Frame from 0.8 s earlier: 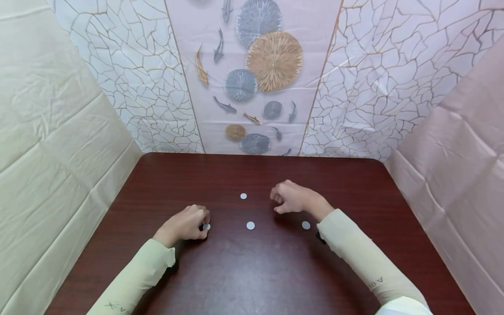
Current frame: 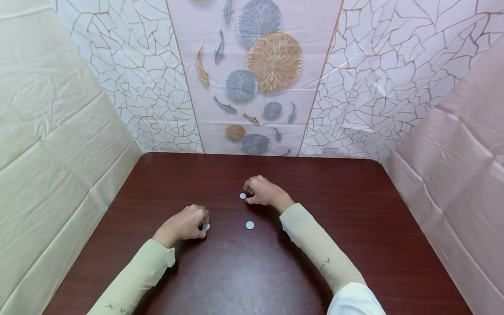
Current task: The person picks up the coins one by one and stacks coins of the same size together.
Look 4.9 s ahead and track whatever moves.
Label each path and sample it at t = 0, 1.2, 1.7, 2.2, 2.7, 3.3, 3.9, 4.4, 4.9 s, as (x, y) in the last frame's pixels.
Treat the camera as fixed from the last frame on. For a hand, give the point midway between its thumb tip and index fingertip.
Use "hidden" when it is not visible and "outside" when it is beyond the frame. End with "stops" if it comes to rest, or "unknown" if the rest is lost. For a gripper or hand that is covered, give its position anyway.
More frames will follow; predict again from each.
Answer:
small silver coin: (243, 196) (242, 196) (242, 196) (242, 196) (241, 197) (228, 210) (213, 222) (209, 224) (207, 224)
right hand: (251, 195) (248, 197) (248, 197) (249, 198) (247, 199) (234, 210) (220, 224) (216, 227) (215, 227)

